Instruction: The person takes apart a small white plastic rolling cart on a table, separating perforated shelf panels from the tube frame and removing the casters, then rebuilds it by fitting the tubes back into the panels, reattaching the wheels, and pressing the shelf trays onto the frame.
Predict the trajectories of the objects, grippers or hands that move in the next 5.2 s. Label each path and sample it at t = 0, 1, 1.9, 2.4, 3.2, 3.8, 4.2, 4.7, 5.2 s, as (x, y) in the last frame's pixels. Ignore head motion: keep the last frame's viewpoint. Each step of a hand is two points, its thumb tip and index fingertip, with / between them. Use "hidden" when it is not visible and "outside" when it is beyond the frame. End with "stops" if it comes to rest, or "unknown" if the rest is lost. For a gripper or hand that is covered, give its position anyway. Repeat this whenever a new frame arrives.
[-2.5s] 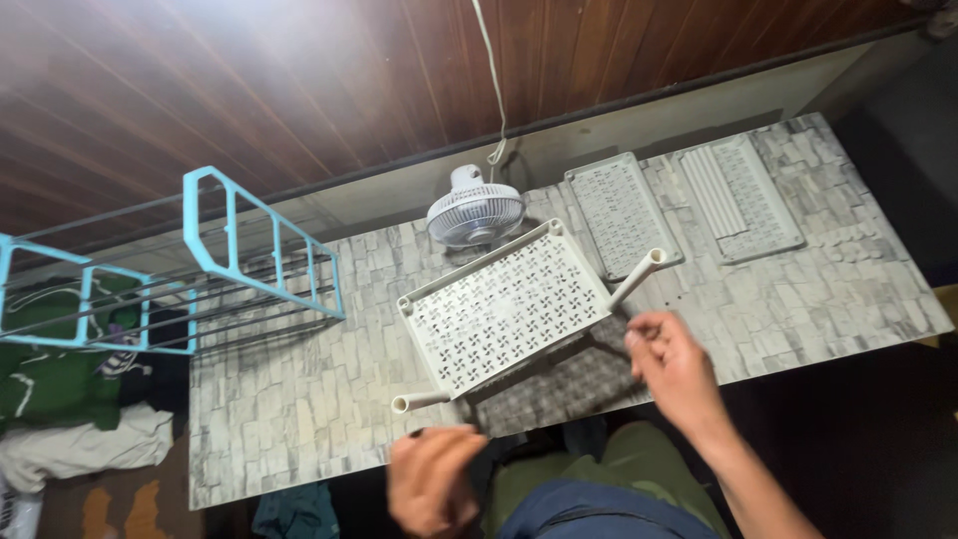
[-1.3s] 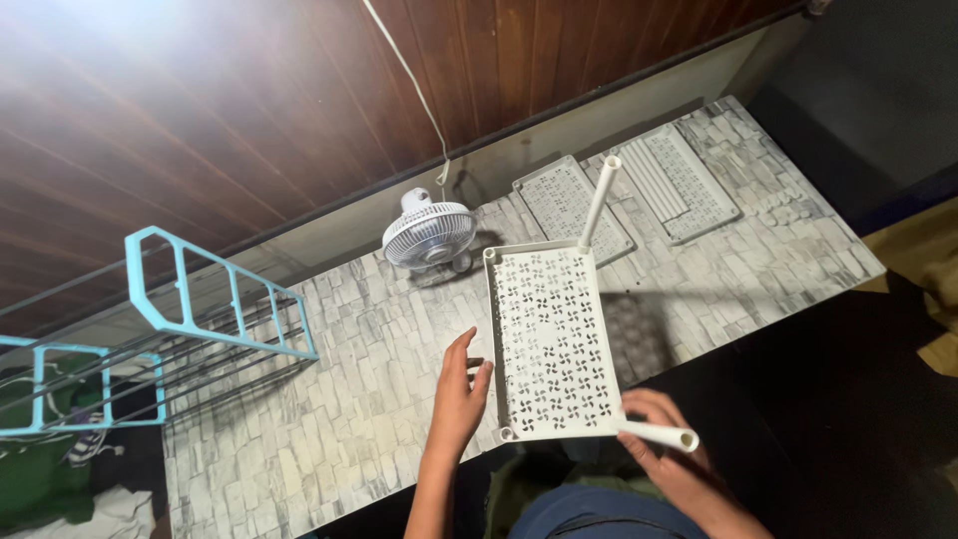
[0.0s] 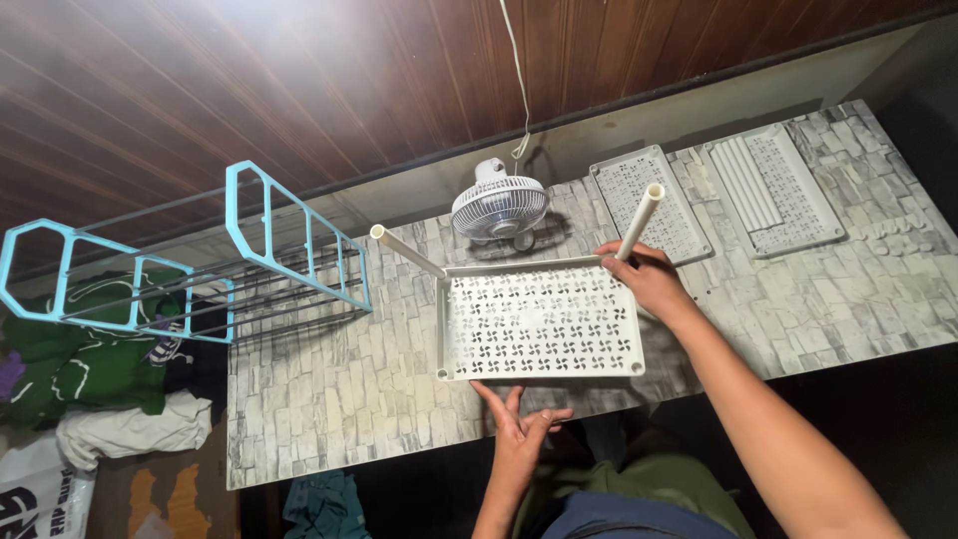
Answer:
white plastic tube: hidden hidden (772, 183) (757, 175) (858, 228) (886, 249) (820, 349) (730, 342) (770, 385)
left hand: (544, 409)/(471, 381) (657, 411)/(692, 383) (773, 260)/(780, 231) (769, 241)/(775, 218) (808, 222)/(806, 214) (777, 330)/(791, 293) (725, 419)/(733, 398) (636, 401)/(648, 371) (596, 365)/(609, 329)
right hand: (604, 263)/(600, 257) (718, 305)/(707, 291) (787, 267)/(783, 251) (775, 231)/(759, 238) (867, 288)/(862, 273) (804, 301)/(789, 295) (811, 341)/(797, 306) (720, 357)/(708, 331) (704, 372)/(694, 345)

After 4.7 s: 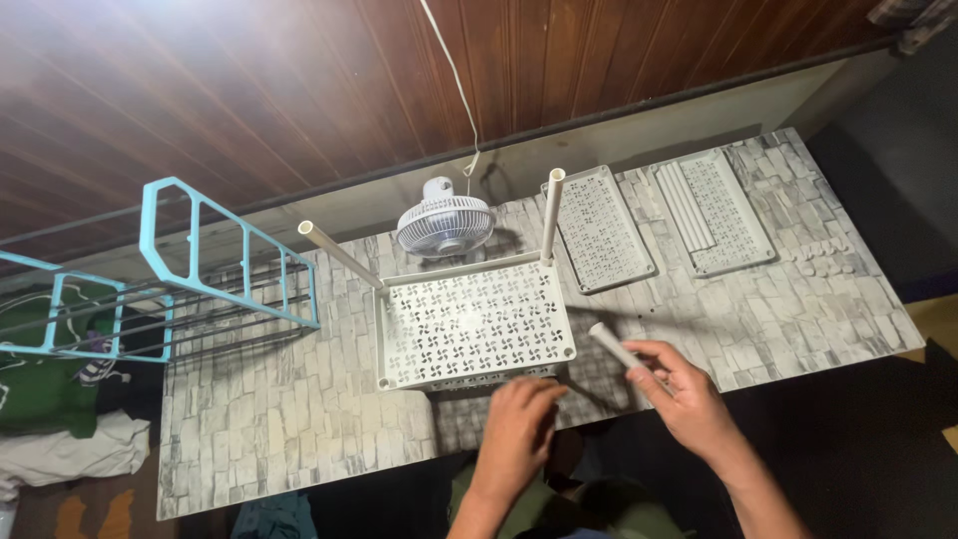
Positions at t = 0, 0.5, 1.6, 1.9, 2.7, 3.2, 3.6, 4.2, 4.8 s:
white plastic tube: (629, 359) (658, 401) (637, 330) (640, 334) (644, 333) (638, 330) (646, 336) (606, 338) (606, 338)
left hand: (552, 419)/(563, 389) (522, 384)/(534, 347) (533, 373)/(546, 349) (532, 374)/(543, 348) (531, 374)/(541, 349) (532, 372)/(542, 349) (530, 375)/(539, 350) (530, 370)/(539, 349) (554, 453)/(574, 454)
right hand: (631, 373)/(622, 348) (616, 389)/(609, 362) (612, 342)/(619, 348) (614, 340)/(616, 343) (609, 342)/(613, 347) (604, 337)/(605, 339) (616, 354)/(623, 361) (562, 374)/(563, 355) (616, 498)/(617, 480)

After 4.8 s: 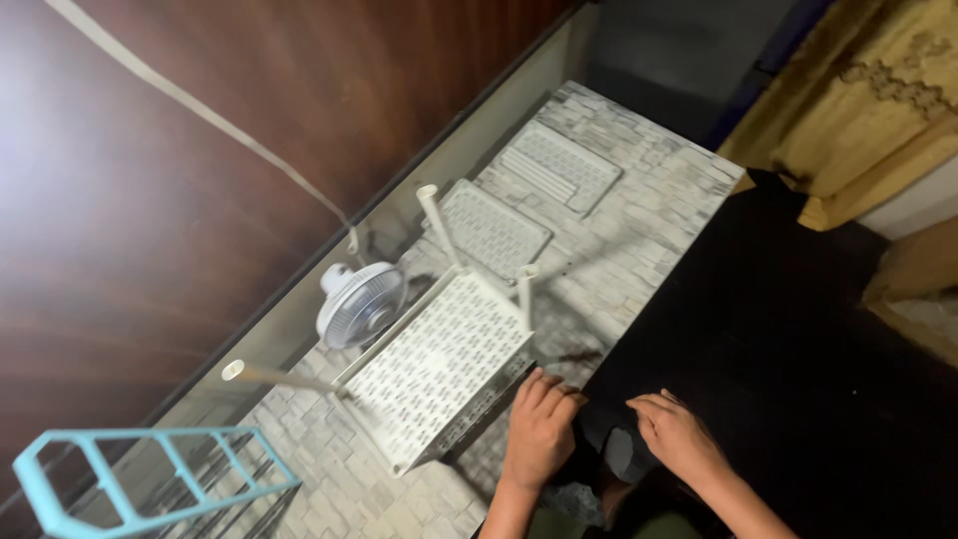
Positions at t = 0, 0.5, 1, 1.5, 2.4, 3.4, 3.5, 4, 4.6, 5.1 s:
white plastic tube: hidden (563, 144) (563, 144) (563, 144) (541, 185) (604, 170) (627, 161) (673, 157) (677, 228) (633, 312)
left hand: (566, 408)/(581, 396) (669, 344)/(685, 334) (668, 292)/(673, 280) (621, 246)/(615, 231) (586, 198)/(573, 185) (587, 170)/(584, 163) (603, 177)/(596, 174) (672, 230)/(664, 203) (650, 307)/(650, 276) (562, 401)/(559, 370)
right hand: (641, 414)/(632, 401) (731, 376)/(718, 362) (738, 298)/(727, 287) (667, 235)/(659, 229) (589, 213)/(589, 224) (638, 211)/(637, 202) (659, 191)/(657, 183) (668, 191)/(657, 194) (674, 256)/(656, 246) (634, 329)/(622, 316)

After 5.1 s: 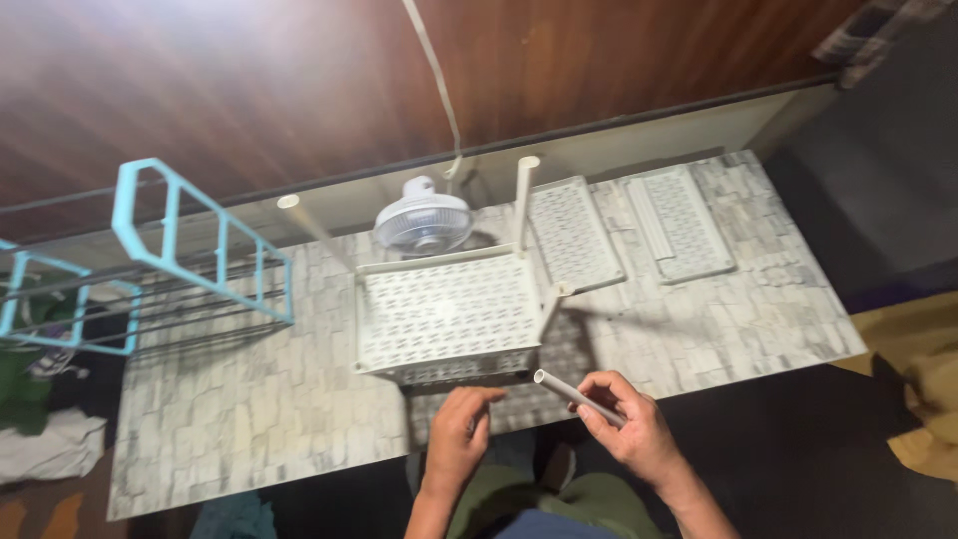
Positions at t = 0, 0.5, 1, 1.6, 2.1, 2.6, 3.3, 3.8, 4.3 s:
white plastic rolling cart frame: (449, 314) (449, 314) (478, 322) (345, 381) (291, 417) (296, 437) (311, 427) (282, 400) (334, 361)
white plastic tube: (551, 313) (551, 313) (551, 313) (513, 477) (406, 524) outside outside hidden hidden
white plastic tube: (581, 398) (443, 413) (425, 426) (405, 474) (380, 489) (418, 493) (446, 515) (418, 454) (445, 390)
left hand: (483, 415)/(498, 393) (377, 403)/(361, 374) (397, 397)/(407, 381) (305, 416)/(304, 410) (273, 453)/(265, 446) (283, 474)/(270, 463) (304, 499)/(285, 481) (287, 473)/(277, 451) (343, 417)/(339, 401)
right hand: (581, 410)/(582, 392) (424, 411)/(419, 384) (406, 416)/(403, 387) (392, 470)/(385, 433) (363, 493)/(342, 449) (384, 509)/(358, 450) (376, 519)/(381, 480) (355, 471)/(353, 440) (399, 411)/(395, 392)

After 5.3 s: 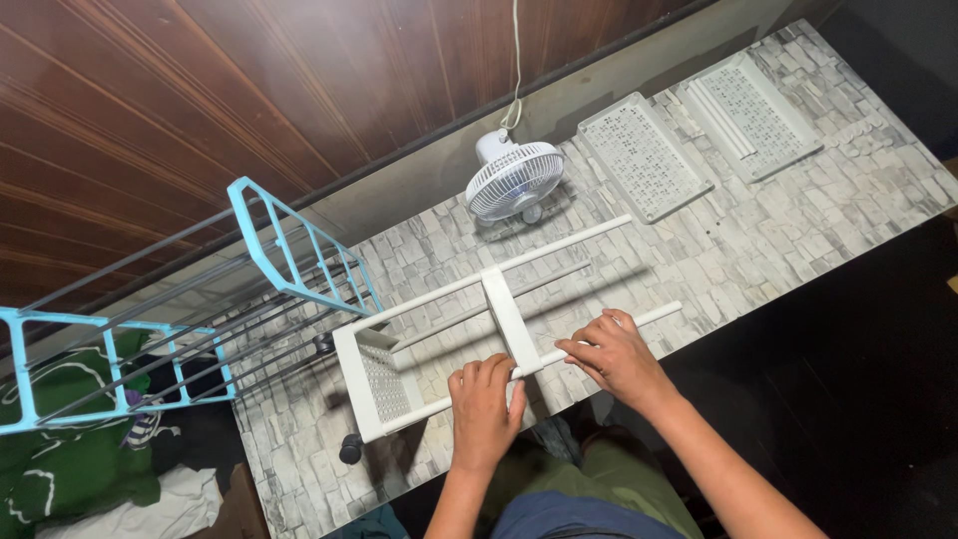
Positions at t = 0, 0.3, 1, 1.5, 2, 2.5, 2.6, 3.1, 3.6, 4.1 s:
white perforated shelf tray: (644, 157) (644, 157) (644, 157) (644, 157) (644, 157) (644, 157) (644, 157) (659, 186) (715, 156) (731, 227)
left hand: (522, 386)/(513, 361) (529, 396)/(513, 361) (723, 382)/(743, 354) (744, 361)/(738, 323) (694, 319)/(684, 282) (689, 297)/(675, 253) (683, 287)/(672, 247) (678, 265)/(669, 235) (705, 230)/(711, 212) (725, 229)/(731, 192)
right hand: (566, 362)/(558, 344) (580, 366)/(573, 341) (769, 363)/(763, 341) (797, 341)/(792, 314) (738, 290)/(729, 265) (698, 261)/(691, 229) (696, 256)/(686, 225) (708, 240)/(701, 241) (755, 213)/(752, 209) (744, 247)/(731, 247)

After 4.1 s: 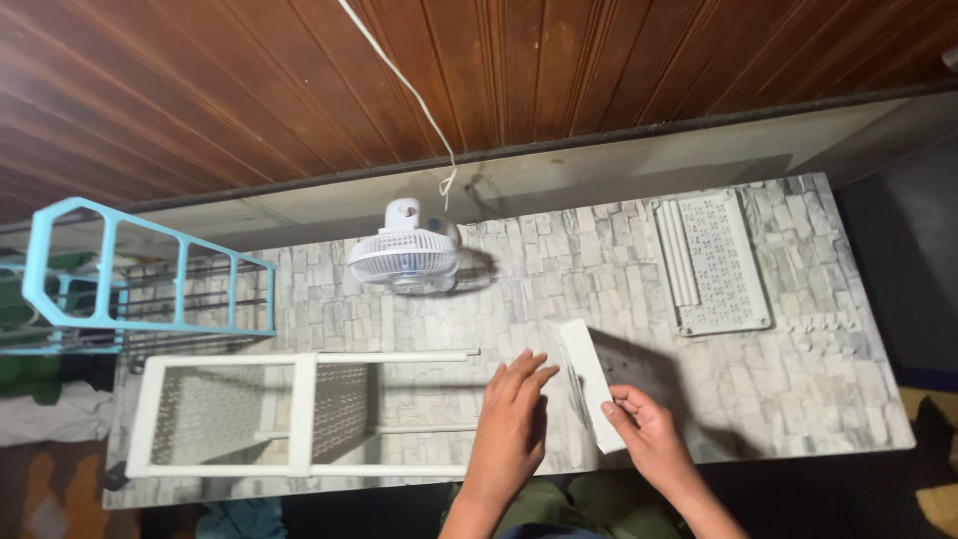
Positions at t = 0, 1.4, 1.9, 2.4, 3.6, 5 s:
white plastic rolling cart frame: (299, 413) (307, 421) (308, 429) (322, 422) (358, 427) (343, 434)
white plastic tube: (424, 428) (452, 439) (454, 448) (473, 457) hidden (468, 461)
white plastic tube: (392, 470) (393, 480) (393, 494) (391, 496) (437, 493) (411, 514)
white perforated shelf tray: (588, 385) (516, 422) (508, 422) (509, 427) (525, 441) (513, 461)
left hand: (539, 403)/(554, 368) (433, 492)/(435, 475) (433, 505)/(435, 492) (434, 514)/(430, 500) (449, 441)/(466, 417) (457, 401)/(467, 396)
right hand: (604, 407)/(597, 399) (530, 452)/(526, 433) (518, 457)/(517, 429) (523, 461)/(521, 436) (544, 448)/(562, 411) (515, 435)/(536, 384)

